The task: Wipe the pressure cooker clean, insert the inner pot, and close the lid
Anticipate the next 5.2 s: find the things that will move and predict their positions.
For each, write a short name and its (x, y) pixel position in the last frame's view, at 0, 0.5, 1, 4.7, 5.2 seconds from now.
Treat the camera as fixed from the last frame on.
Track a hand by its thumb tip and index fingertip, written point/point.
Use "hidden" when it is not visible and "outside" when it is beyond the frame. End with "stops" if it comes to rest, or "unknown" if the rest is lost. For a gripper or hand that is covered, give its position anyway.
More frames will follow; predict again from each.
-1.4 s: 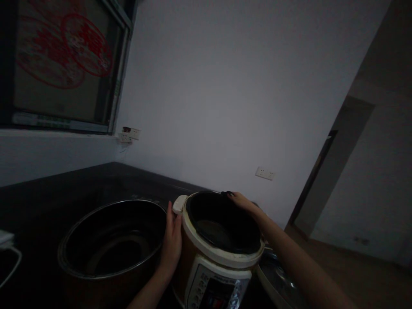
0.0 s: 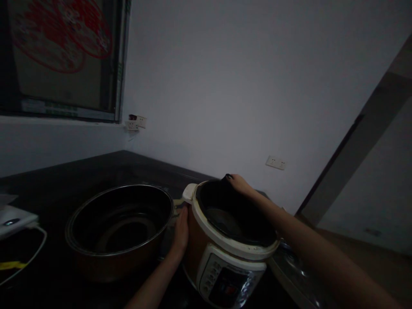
black cleaning cloth: (227, 179) (217, 178) (211, 180) (216, 224) (201, 198)
right hand: (221, 182)/(222, 178) (211, 181)/(211, 178) (205, 183)/(205, 179) (219, 257)/(204, 231) (184, 209)/(187, 195)

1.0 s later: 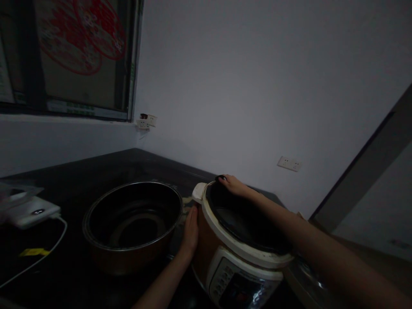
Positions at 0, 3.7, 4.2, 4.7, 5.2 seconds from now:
black cleaning cloth: (221, 179) (228, 226) (211, 197) (229, 221) (285, 253)
right hand: (215, 183)/(215, 179) (232, 262)/(216, 233) (194, 209)/(196, 193) (228, 260)/(214, 236) (296, 291)/(287, 258)

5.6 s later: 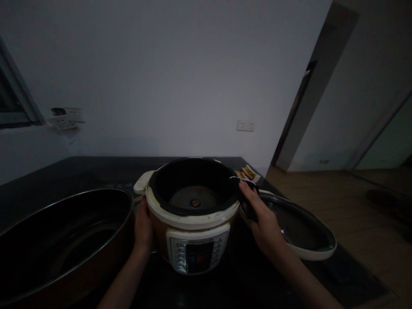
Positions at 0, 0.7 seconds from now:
black cleaning cloth: (246, 194) (247, 186)
right hand: (246, 206)/(239, 184) (253, 193)/(242, 173)

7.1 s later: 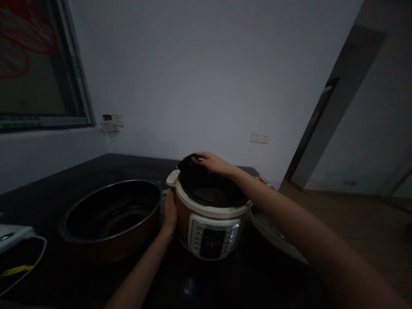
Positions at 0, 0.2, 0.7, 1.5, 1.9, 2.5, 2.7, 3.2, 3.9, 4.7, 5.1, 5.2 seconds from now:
black cleaning cloth: (192, 165) (223, 177) (217, 251) (200, 217) (200, 217) (227, 211) (229, 215) (220, 245) (224, 218) (230, 220) (221, 250) (219, 252)
left hand: (171, 191)/(178, 187) (172, 191)/(176, 185) (186, 245)/(184, 216) (190, 230)/(205, 229) (193, 230)/(205, 226) (227, 238)/(243, 225) (236, 237)/(248, 228) (221, 265)/(229, 262) (225, 237)/(244, 237) (237, 240)/(247, 231) (221, 265)/(231, 261) (214, 267)/(225, 266)
right hand: (191, 160)/(186, 165) (222, 167)/(217, 172) (228, 230)/(221, 223) (256, 204)/(248, 197) (241, 194)/(235, 204) (241, 192)/(231, 203) stops

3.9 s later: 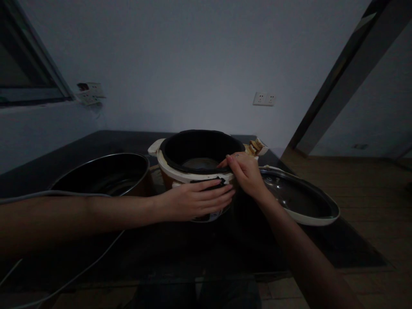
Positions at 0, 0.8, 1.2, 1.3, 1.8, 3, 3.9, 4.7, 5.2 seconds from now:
black cleaning cloth: (210, 185) (220, 188) (214, 214) (211, 215) (194, 186) (177, 209) (164, 184) (159, 176) (162, 173)
left hand: (210, 204)/(231, 203) (226, 206)/(237, 196) (213, 226)/(223, 222) (206, 228)/(218, 226) (199, 207)/(223, 203) (168, 204)/(165, 193) (163, 188)/(161, 178) (158, 166)/(164, 161) (158, 169)/(165, 163)
right hand: (227, 156)/(219, 170) (228, 156)/(218, 170) (229, 157)/(219, 170) (229, 157)/(219, 171) (227, 157)/(220, 171) (226, 157)/(225, 170) (227, 157)/(226, 170) stops

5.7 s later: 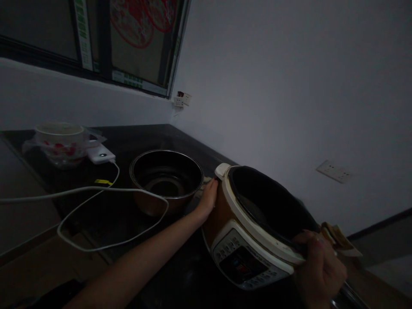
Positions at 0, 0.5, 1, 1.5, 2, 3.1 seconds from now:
brown and white pressure cooker: (259, 227) (259, 227) (259, 227) (256, 222) (257, 236) (271, 238)
black cleaning cloth: (215, 184) (210, 193) (212, 189) (217, 188) (212, 197) (226, 246)
left hand: (217, 180)/(224, 178) (212, 188)/(218, 190) (211, 188)/(218, 185) (217, 185)/(224, 179) (218, 187)/(223, 178) (229, 247)/(221, 216)
right hand: (311, 242)/(293, 244) (315, 245)/(295, 247) (288, 222)/(275, 216) (237, 208)/(248, 210) (263, 246)/(264, 236) (287, 253)/(281, 250)

